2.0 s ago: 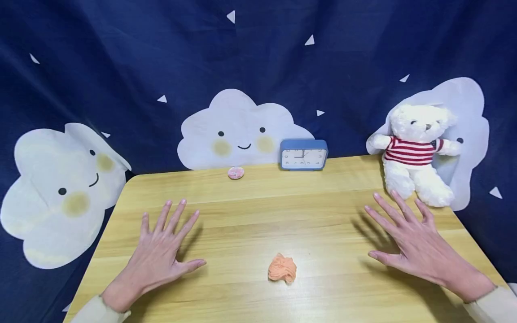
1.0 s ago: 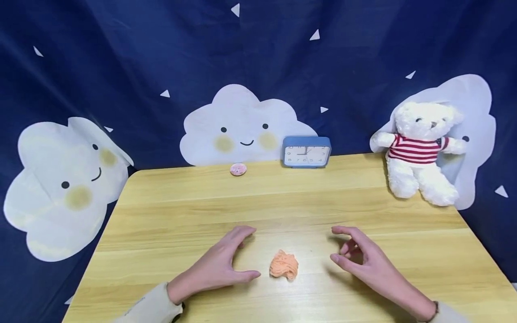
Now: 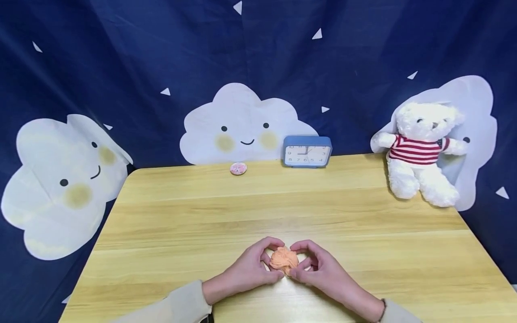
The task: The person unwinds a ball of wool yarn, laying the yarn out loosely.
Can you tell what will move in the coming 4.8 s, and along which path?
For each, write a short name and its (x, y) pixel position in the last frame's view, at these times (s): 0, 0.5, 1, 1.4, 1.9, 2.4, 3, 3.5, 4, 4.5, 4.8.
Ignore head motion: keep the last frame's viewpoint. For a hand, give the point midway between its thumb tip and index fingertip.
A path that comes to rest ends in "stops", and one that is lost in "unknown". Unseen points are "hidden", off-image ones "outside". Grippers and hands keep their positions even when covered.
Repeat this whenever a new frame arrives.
orange ball of yarn: (284, 259) (281, 254) (278, 245) (266, 240) (261, 239) (258, 233) (252, 230) (242, 227) (233, 220) (224, 219) (220, 218)
left hand: (283, 263) (282, 258) (280, 248) (273, 235) (269, 232) (263, 227) (260, 225) (250, 222) (240, 216) (229, 213) (225, 213)
right hand: (289, 263) (288, 251) (292, 243) (304, 235) (321, 229) (334, 230) (355, 221) (375, 216) (384, 219) (390, 221) (387, 224)

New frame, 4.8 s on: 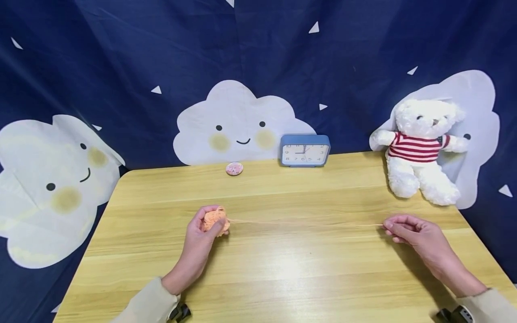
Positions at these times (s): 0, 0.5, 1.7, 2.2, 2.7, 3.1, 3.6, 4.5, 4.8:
orange ball of yarn: (215, 222) (215, 221) (221, 221) (224, 222) (226, 222) (225, 221) (225, 221) (220, 222) (219, 223)
left hand: (221, 215) (221, 215) (227, 216) (229, 217) (231, 218) (231, 217) (230, 218) (225, 217) (225, 218)
right hand: (388, 225) (381, 234) (366, 226) (302, 225) (270, 230) (256, 234) (262, 234) (303, 222) (315, 216)

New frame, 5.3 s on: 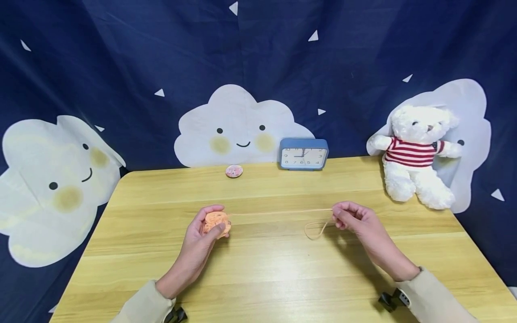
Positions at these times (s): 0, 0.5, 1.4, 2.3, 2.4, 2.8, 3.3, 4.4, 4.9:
right hand: (333, 211) (351, 212) (371, 220) (371, 217) (367, 215) (333, 211) (293, 220) (267, 228) (292, 215)

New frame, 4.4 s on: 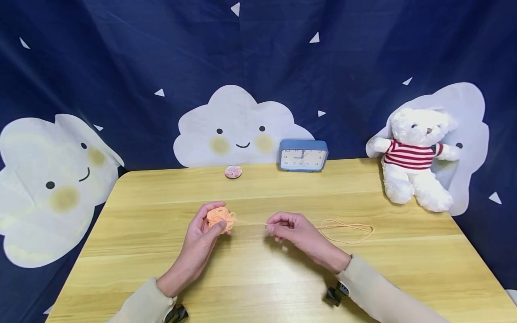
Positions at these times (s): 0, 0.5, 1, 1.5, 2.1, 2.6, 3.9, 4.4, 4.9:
right hand: (267, 230) (291, 217) (320, 209) (343, 208) (366, 214) (373, 224) (326, 217) (284, 227) (270, 231)

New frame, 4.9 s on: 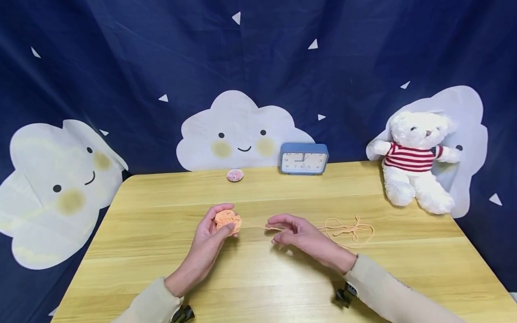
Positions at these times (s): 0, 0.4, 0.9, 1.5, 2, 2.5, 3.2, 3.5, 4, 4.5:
orange ball of yarn: (228, 222) (226, 222) (223, 222) (224, 222) (223, 221) (218, 221) (216, 219) (219, 217) stops
left hand: (231, 218) (230, 217) (227, 217) (229, 219) (225, 216) (220, 216) (217, 213) (221, 215) (220, 214) (219, 209)
right hand: (272, 232) (276, 235) (304, 220) (335, 213) (354, 211) (371, 217) (373, 220) (375, 220) (374, 224) (374, 225)

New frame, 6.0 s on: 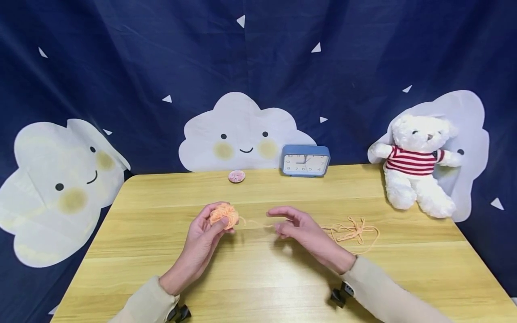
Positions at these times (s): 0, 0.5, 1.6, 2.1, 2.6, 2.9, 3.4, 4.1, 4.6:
orange ball of yarn: (224, 216) (225, 216) (220, 215) (215, 217) (211, 215) (210, 213) (205, 218) (208, 219) (212, 216)
left hand: (226, 212) (227, 213) (219, 211) (215, 210) (211, 210) stops
right hand: (271, 222) (259, 226) (298, 223) (316, 217) (343, 222) (352, 224) (360, 224) (372, 225) (369, 226)

